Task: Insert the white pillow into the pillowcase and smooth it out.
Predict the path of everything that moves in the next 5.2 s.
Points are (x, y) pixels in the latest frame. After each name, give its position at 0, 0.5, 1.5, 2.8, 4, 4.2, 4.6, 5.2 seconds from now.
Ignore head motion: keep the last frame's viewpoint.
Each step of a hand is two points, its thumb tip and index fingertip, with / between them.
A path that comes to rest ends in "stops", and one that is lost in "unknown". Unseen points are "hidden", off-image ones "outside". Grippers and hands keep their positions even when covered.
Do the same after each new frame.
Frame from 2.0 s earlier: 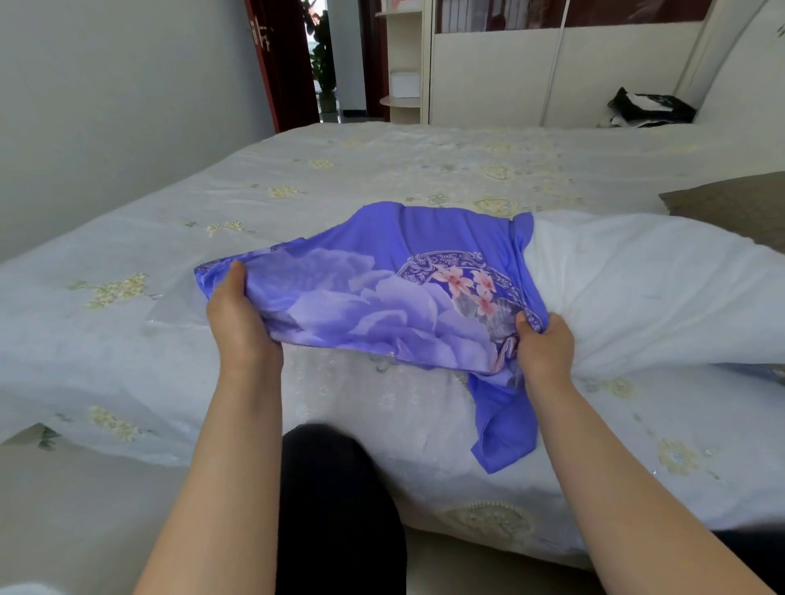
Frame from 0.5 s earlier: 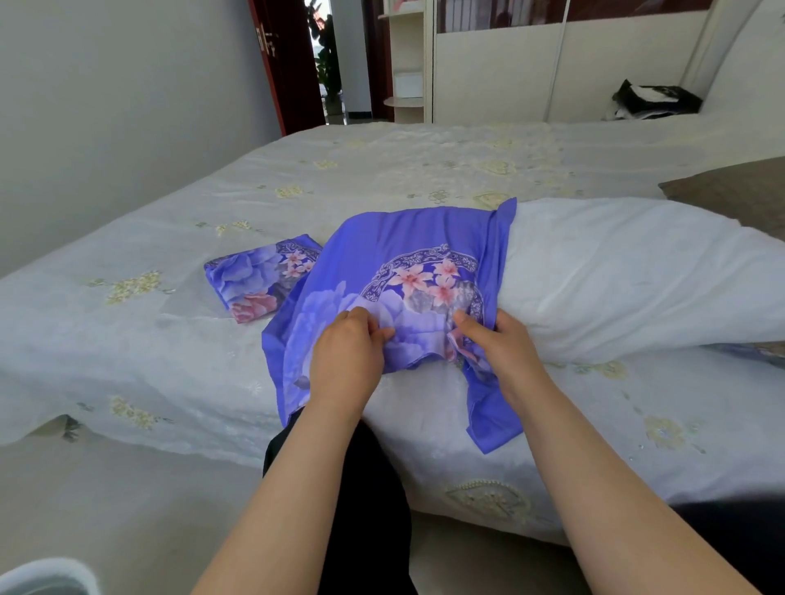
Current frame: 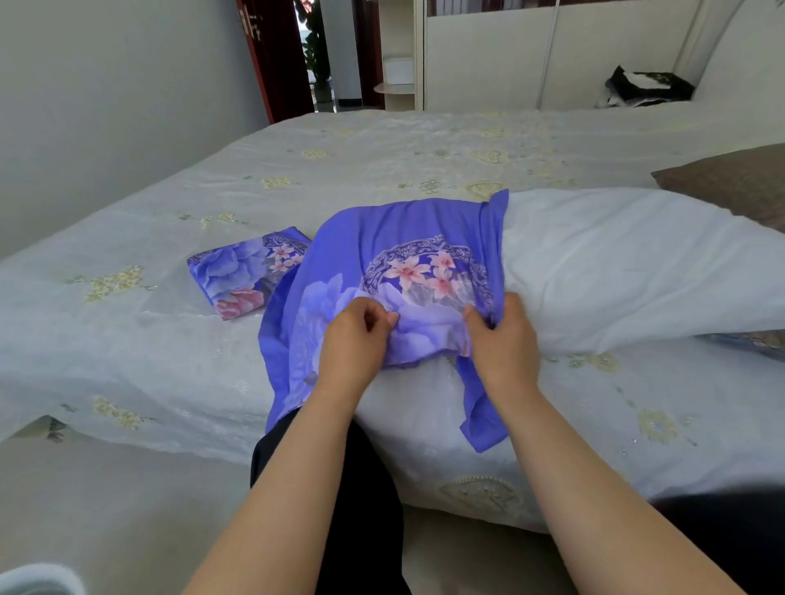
purple floral pillowcase: (390, 282) (391, 277) (428, 310) (525, 347) (523, 333) (519, 340) (521, 327) (520, 336)
white pillow: (570, 267) (570, 272) (599, 275) (492, 261) (488, 264) (492, 264) stops
left hand: (391, 311)/(383, 325) (361, 279)/(366, 286) (420, 253)/(413, 258) (409, 334)/(408, 358) (400, 302)/(411, 325) (429, 320)/(420, 352) (469, 333)/(444, 313) (487, 341)/(485, 326)
right hand: (465, 305)/(482, 306) (464, 338)/(463, 366) (545, 306)/(568, 336) (431, 296)/(438, 259) (432, 322)/(462, 335) (425, 357)/(445, 367) (511, 295)/(486, 312) (554, 301)/(557, 323)

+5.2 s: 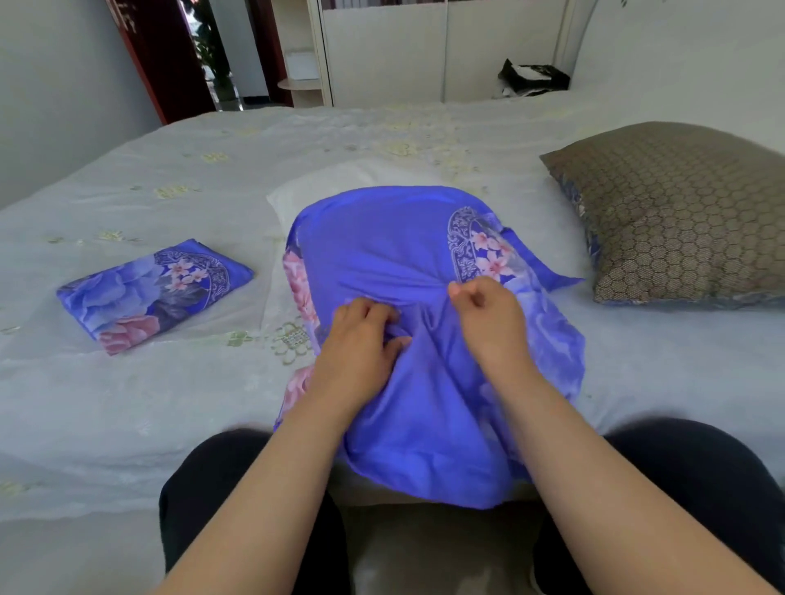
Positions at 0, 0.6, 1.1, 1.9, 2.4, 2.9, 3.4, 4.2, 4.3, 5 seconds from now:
purple floral pillowcase: (427, 325) (422, 327) (427, 330) (435, 343) (433, 338) (437, 352) (426, 345) (427, 360) (427, 363) (441, 222)
white pillow: (392, 264) (400, 264) (401, 265) (407, 273) (409, 264) (412, 276) (410, 276) (409, 281) (410, 282) (415, 204)
left hand: (398, 335)/(395, 320) (401, 343)/(385, 316) (351, 326)/(346, 322) (363, 315)/(348, 341) (396, 299)/(391, 308) (364, 338)/(342, 355) (333, 317)/(347, 326) (336, 332)/(320, 353) (330, 325)/(300, 312) (312, 287)/(364, 279)
right hand: (454, 288)/(457, 308) (529, 309)/(523, 311) (515, 259)/(517, 278) (512, 281)/(525, 314) (462, 292)/(447, 306) (529, 336)/(552, 332) (493, 297)/(482, 314) (525, 314)/(532, 346) (513, 314)/(510, 354) (324, 234)/(330, 232)

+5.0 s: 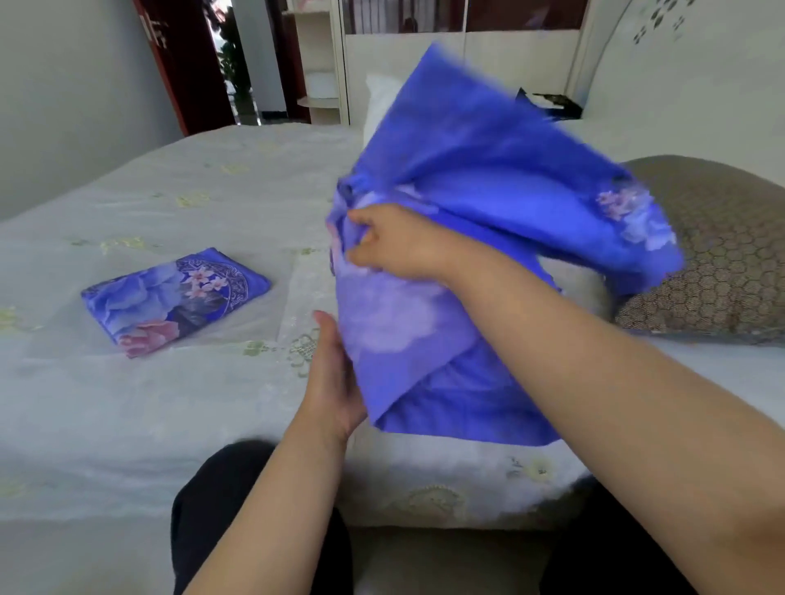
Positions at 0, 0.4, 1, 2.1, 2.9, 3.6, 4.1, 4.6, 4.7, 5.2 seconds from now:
purple floral pillowcase: (466, 245) (433, 318) (437, 309) (437, 312) (444, 335) (447, 351) (425, 346) (363, 312) (368, 311) (319, 320)
white pillow: (442, 227) (429, 271) (439, 270) (437, 271) (447, 275) (439, 279) (430, 272) (433, 258) (440, 259) (480, 317)
left hand: (336, 303)/(387, 297) (324, 305)/(293, 269) (374, 275)/(371, 285) (354, 286)/(335, 315) (347, 282)/(321, 309) (349, 306)/(332, 308) (382, 353)/(376, 357) (310, 296)/(263, 313) (341, 307)/(268, 318) (250, 292)/(250, 275)
right hand: (352, 252)/(358, 251) (444, 355)/(454, 277) (477, 304)/(486, 309) (455, 306)/(481, 330) (458, 324)/(476, 346) (359, 313)/(369, 286) (383, 257)/(392, 271) (433, 277)/(487, 266) (436, 282)/(467, 293) (375, 322)/(409, 332)

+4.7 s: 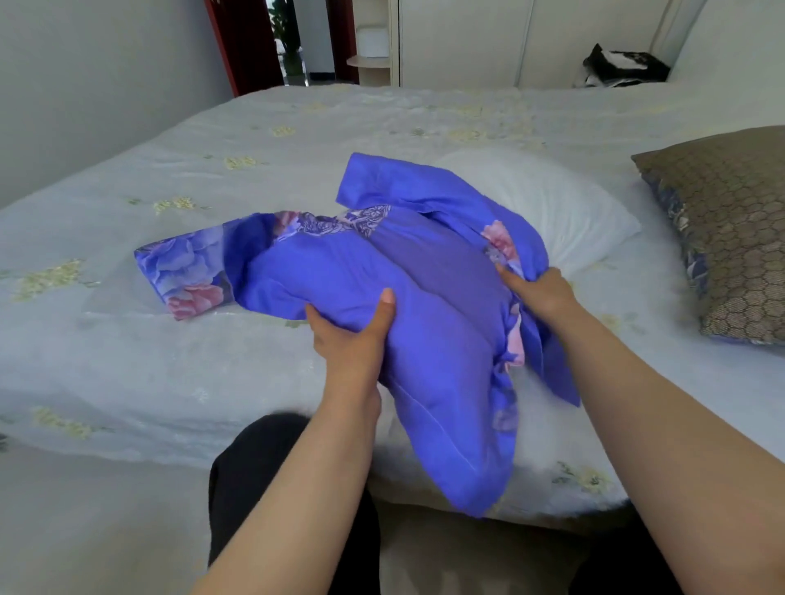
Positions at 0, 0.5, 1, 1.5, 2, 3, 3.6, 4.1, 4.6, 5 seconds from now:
purple floral pillowcase: (417, 292) (365, 299) (360, 300) (365, 294) (417, 309) (417, 308) (423, 324) (421, 364) (425, 356) (405, 326)
white pillow: (503, 239) (546, 309) (537, 306) (546, 298) (596, 294) (599, 304) (623, 310) (610, 328) (621, 327) (605, 328)
left hand: (391, 288)/(313, 292) (295, 263)/(296, 245) (244, 319)/(244, 349) (252, 312)/(255, 335) (229, 317)/(239, 329) (261, 302)/(255, 308) (320, 164)/(319, 181) (234, 202)/(236, 218) (263, 228)/(262, 271) (169, 203)/(183, 222)
right hand: (494, 264)/(525, 279) (428, 307)/(464, 320) (469, 271)/(487, 279) (450, 295)/(454, 316) (615, 317)/(613, 323) (527, 237)/(549, 245) (550, 275)/(563, 298) (424, 203)/(462, 200) (462, 168)/(484, 175) (517, 129)/(544, 147)

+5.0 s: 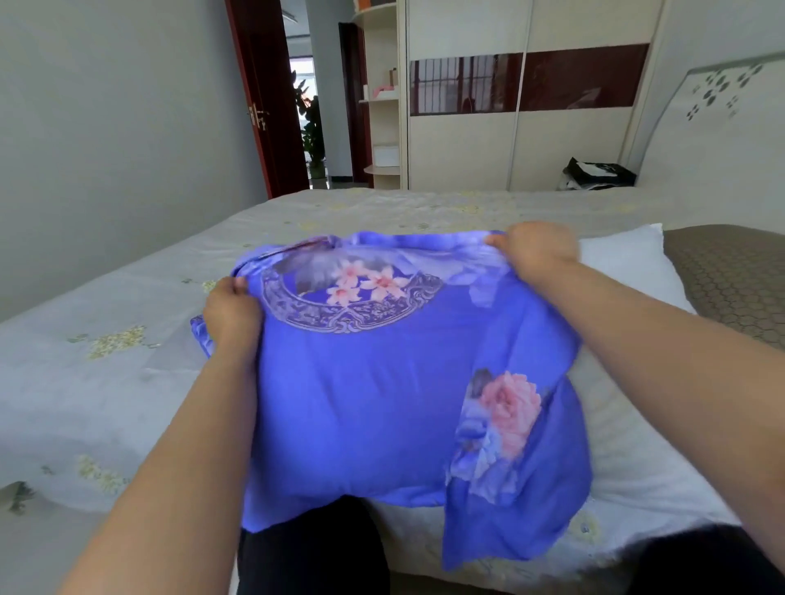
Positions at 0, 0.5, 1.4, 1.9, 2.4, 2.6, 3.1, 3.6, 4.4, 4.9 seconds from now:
purple floral pillowcase: (411, 374) (435, 380) (436, 372) (461, 371) (458, 368) (464, 321) (450, 281) (445, 322) (447, 301) (449, 323)
white pillow: (564, 374) (581, 394) (583, 381) (565, 378) (559, 380) (577, 363) (505, 353) (507, 359) (447, 335) (445, 330)
left hand: (247, 280)/(251, 293) (308, 272)/(299, 274) (449, 321)/(443, 329) (425, 319)/(423, 321) (433, 398)/(435, 362) (408, 291)/(418, 281) (464, 321)/(460, 325) (568, 459)/(510, 414) (390, 366)/(390, 336) (485, 409)/(498, 407)
right hand: (488, 233)/(511, 244) (517, 268)/(563, 270) (523, 331)/(581, 321) (628, 340)/(638, 320) (603, 344)/(629, 366) (623, 323)/(627, 350) (493, 335)/(477, 347) (509, 292)/(526, 276) (510, 374)/(504, 385) (552, 325)/(562, 339)

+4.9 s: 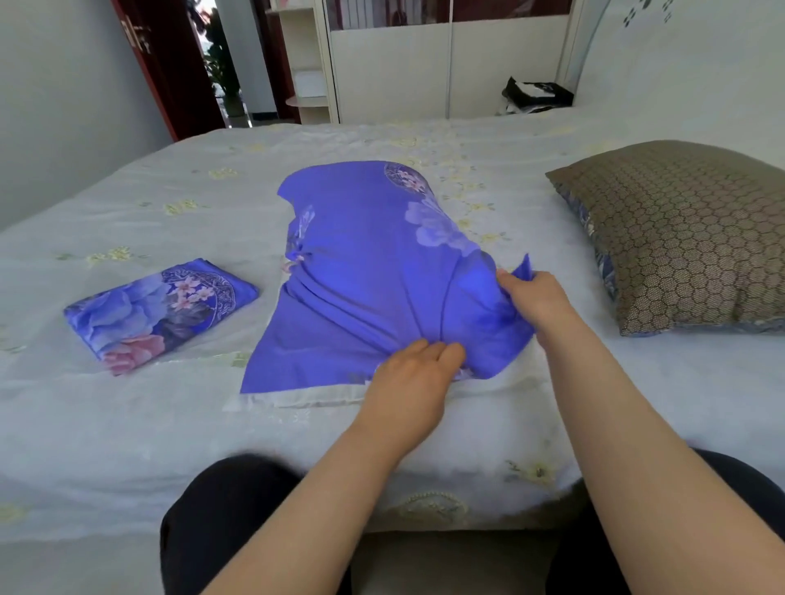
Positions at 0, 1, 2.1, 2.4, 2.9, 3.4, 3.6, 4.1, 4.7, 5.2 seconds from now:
purple floral pillowcase: (380, 282) (388, 303) (374, 320) (373, 324) (370, 315) (380, 303) (384, 296) (446, 245) (411, 174) (349, 192)
white pillow: (380, 288) (375, 309) (375, 309) (375, 309) (375, 309) (381, 301) (386, 293) (475, 254) (411, 262) (358, 284)
left hand: (430, 379)/(444, 374) (417, 400)/(420, 404) (261, 421)/(262, 375) (241, 420)/(221, 431) (329, 291)/(317, 263) (348, 423)/(309, 357) (339, 385)/(307, 346) (437, 418)/(441, 405) (378, 307)/(346, 278) (281, 334)/(299, 273)
right hand: (499, 269)/(509, 283) (517, 288)/(514, 252) (446, 333)/(469, 302) (454, 333)/(492, 307) (437, 288)/(429, 246) (464, 333)/(516, 320) (465, 311)/(465, 313) (422, 281)/(424, 260) (464, 303)/(453, 299) (412, 327)/(417, 334)

